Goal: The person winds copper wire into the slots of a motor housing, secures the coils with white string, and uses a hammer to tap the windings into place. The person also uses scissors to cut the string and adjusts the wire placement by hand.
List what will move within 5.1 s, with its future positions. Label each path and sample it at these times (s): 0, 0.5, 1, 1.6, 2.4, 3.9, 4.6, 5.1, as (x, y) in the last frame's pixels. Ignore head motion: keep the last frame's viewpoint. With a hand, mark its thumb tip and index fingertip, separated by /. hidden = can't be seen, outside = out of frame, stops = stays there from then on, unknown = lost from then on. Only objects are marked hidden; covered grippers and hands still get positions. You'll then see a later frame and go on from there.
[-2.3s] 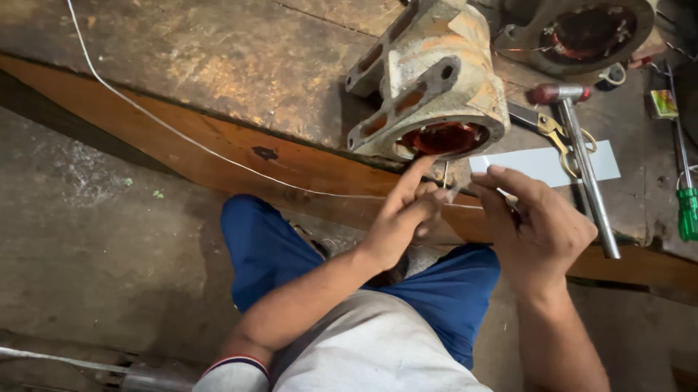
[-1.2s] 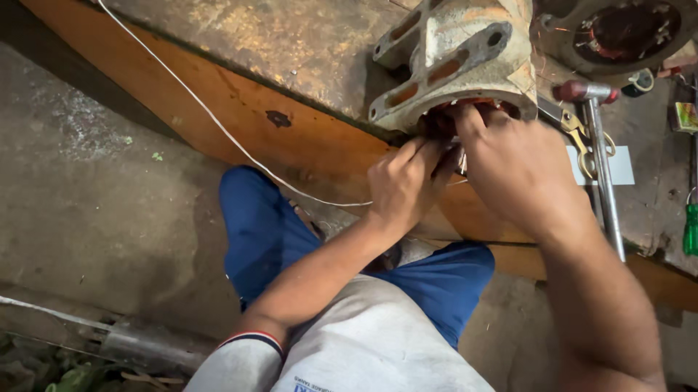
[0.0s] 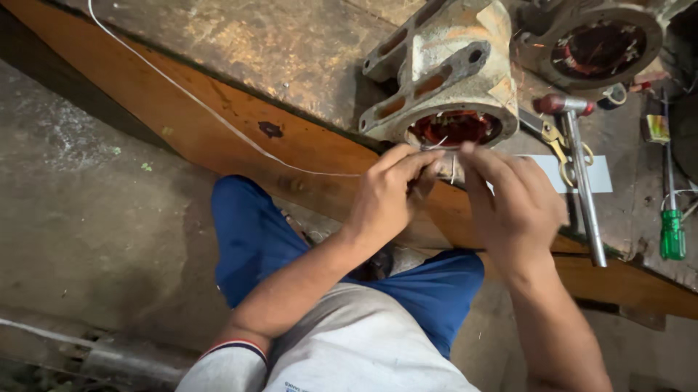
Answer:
white string: (284, 163) (277, 159) (270, 162) (271, 166) (285, 159) (290, 155) (259, 156) (272, 156)
left hand: (434, 173)/(437, 157) (431, 171)/(430, 155) (432, 160)/(422, 155) (432, 169)/(426, 162) (399, 138)/(406, 137) (432, 170)/(443, 161) (399, 150)/(378, 165) (414, 166)/(426, 149)
right hand: (470, 173)/(466, 161) (466, 153)/(453, 129) (460, 143)/(467, 140) (428, 189)/(438, 173) (434, 199)/(437, 195) (451, 180)/(459, 169) (461, 174)/(457, 161) (533, 192)/(551, 168)

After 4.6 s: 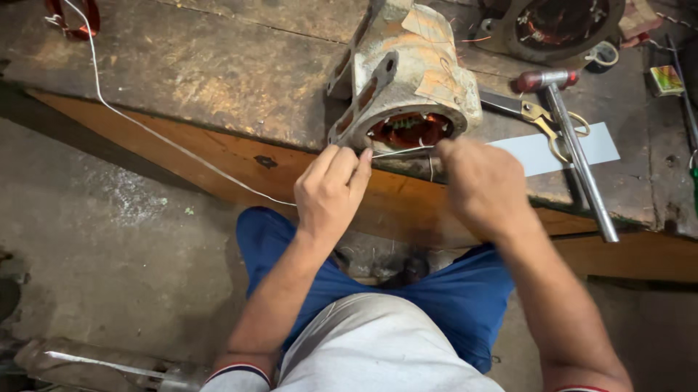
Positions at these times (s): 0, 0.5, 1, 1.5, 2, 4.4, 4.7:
grey metal motor housing with copper windings: (406, 81) (406, 81) (406, 81) (406, 81) (406, 81) (376, 59) (406, 77)
white string: (240, 185) (245, 184) (238, 181) (239, 177) (236, 180) (269, 152) (238, 99)
scissors with brass handles: (533, 112) (533, 112) (530, 107) (532, 202) (428, 207) (566, 149) (566, 149)
left hand: (373, 156)/(355, 174) (390, 169)/(393, 150) (387, 173)/(386, 158) (387, 174)/(384, 163) (387, 176)/(381, 175) outside (388, 98)/(377, 103)
right hand: (449, 167)/(437, 155) (534, 172)/(545, 144) (573, 141)/(576, 120) (508, 243)/(507, 242) (460, 236)/(434, 250) (504, 113)/(499, 113) (507, 115)/(501, 117)

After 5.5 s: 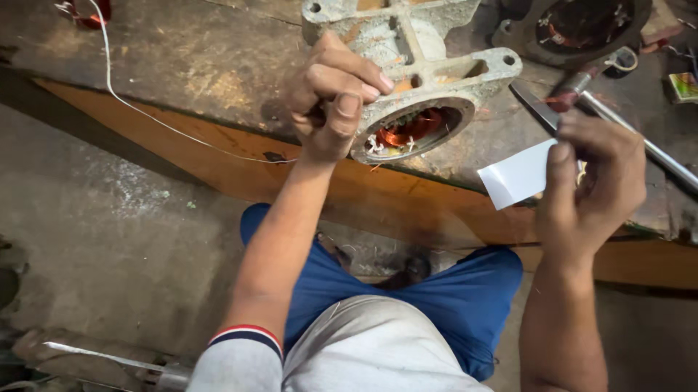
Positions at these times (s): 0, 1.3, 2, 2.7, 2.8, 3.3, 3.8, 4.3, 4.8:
grey metal motor housing with copper windings: (406, 76) (403, 76) (407, 85) (416, 86) stops
white string: (218, 149) (224, 161) (236, 163) (309, 218) (313, 229) (294, 192) (383, 204) (343, 164) (297, 178)
left hand: (358, 99)/(368, 99) (397, 153)/(398, 137) (402, 147)/(388, 134) (412, 325)/(441, 314) (427, 303)/(455, 288) (395, 198)/(381, 171) (365, 174)/(351, 166) (449, 231)/(460, 218) (436, 188)/(440, 177)
right hand: (558, 147)/(562, 142) (430, 144)/(427, 138) (433, 141)/(440, 130) (427, 302)/(412, 273) (420, 292)/(398, 273) (442, 310)/(432, 307) (430, 317)/(430, 314) (418, 310)/(419, 304) (439, 309)/(440, 305)

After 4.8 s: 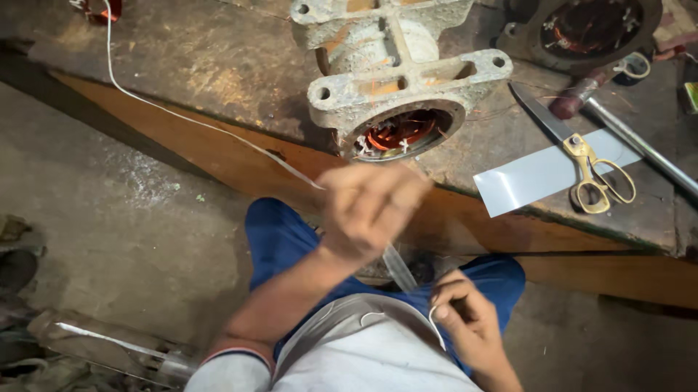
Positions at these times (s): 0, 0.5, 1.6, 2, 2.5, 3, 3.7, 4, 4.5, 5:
white string: (289, 169) (296, 160) (283, 157) (285, 155) (285, 159) (284, 154) (281, 181) (264, 179) (267, 174) (267, 167)
left hand: (421, 180)/(422, 168) (396, 154)/(411, 127) (418, 161)/(419, 122) (416, 172)/(408, 129) (404, 173)/(404, 137) (405, 193)/(398, 172) (400, 182)/(406, 176) (394, 161)/(403, 133) (410, 141)/(417, 119) (403, 147)/(406, 133)
right hand: (433, 308)/(434, 304) (473, 272)/(476, 269) (416, 148)/(424, 136) (418, 157)/(434, 140) (413, 161)/(430, 159) (433, 167)/(444, 158) (436, 230)/(432, 235) (438, 168)/(441, 158) (415, 148)/(426, 140) (409, 150)/(417, 141)

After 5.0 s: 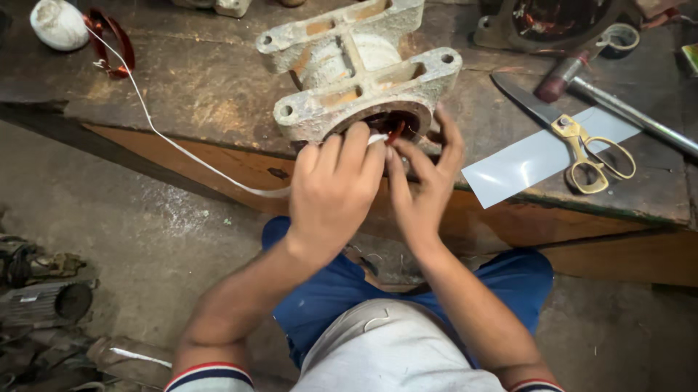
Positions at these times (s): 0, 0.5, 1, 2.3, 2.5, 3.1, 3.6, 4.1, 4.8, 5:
white string: (251, 191) (214, 215) (223, 230) (260, 149) (264, 164) (222, 177) (219, 172) (222, 177) (218, 175) (223, 172)
scissors with brass handles: (566, 128) (566, 128) (566, 128) (566, 128) (566, 128) (577, 143) (602, 206) (513, 292) (447, 278) (443, 289)
left hand: (371, 155)/(372, 141) (357, 180)/(339, 166) (362, 233)/(362, 229) (162, 117)/(148, 150) (179, 145)/(160, 166) (362, 174)/(359, 166) (389, 164)/(360, 157) (365, 169)/(363, 162) (384, 168)/(364, 164) (375, 162)/(367, 164)
right hand: (390, 156)/(395, 146) (419, 191)/(417, 190) (393, 234)/(397, 206) (395, 185)/(397, 175) (439, 221)/(443, 207) (553, 196)/(583, 170) (589, 258)/(607, 249) (483, 308)/(487, 306) (428, 309)/(437, 306) (424, 313)/(435, 311)

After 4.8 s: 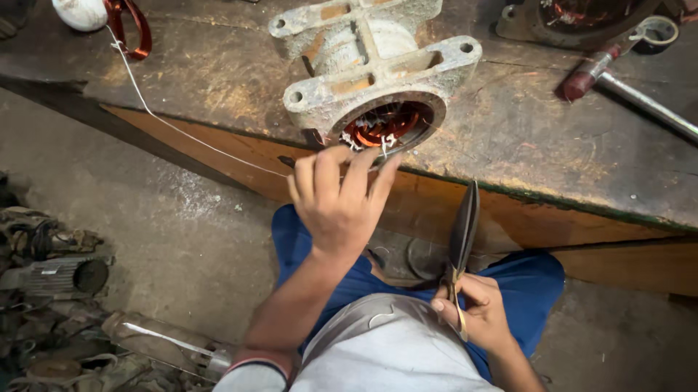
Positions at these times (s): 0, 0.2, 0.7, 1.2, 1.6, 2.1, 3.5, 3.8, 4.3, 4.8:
grey metal motor housing with copper windings: (369, 72) (369, 72) (369, 72) (369, 72) (369, 72) (369, 72) (378, 76) (383, 75) (389, 75) (376, 72)
white string: (229, 156) (234, 152) (240, 160) (242, 165) (240, 179) (196, 154) stops
scissors with brass handles: (454, 274) (449, 285) (424, 261) (395, 218) (391, 216) outside (658, 167) (658, 167) (658, 167) hidden
red-tipped hammer with steel handle: (640, 101) (640, 101) (640, 101) (640, 101) (640, 101) (640, 101) (458, 216) (439, 207) (461, 181) (454, 185)
left hand: (394, 157)/(374, 152) (386, 150)/(377, 152) (365, 164)/(358, 163) (369, 169)/(362, 163) (365, 168)/(363, 154) (176, 138)/(163, 135) (381, 151)/(304, 103) (392, 156)/(338, 100) (393, 151)/(336, 98) (383, 146)/(344, 103)
right hand: (433, 304)/(442, 303) (428, 308)/(439, 306) (438, 310)/(431, 305) (426, 254)/(398, 262) (427, 251)/(403, 259) outside (462, 224)/(436, 197) (452, 218)/(418, 189) (468, 204)/(438, 175) (463, 198)/(438, 185)

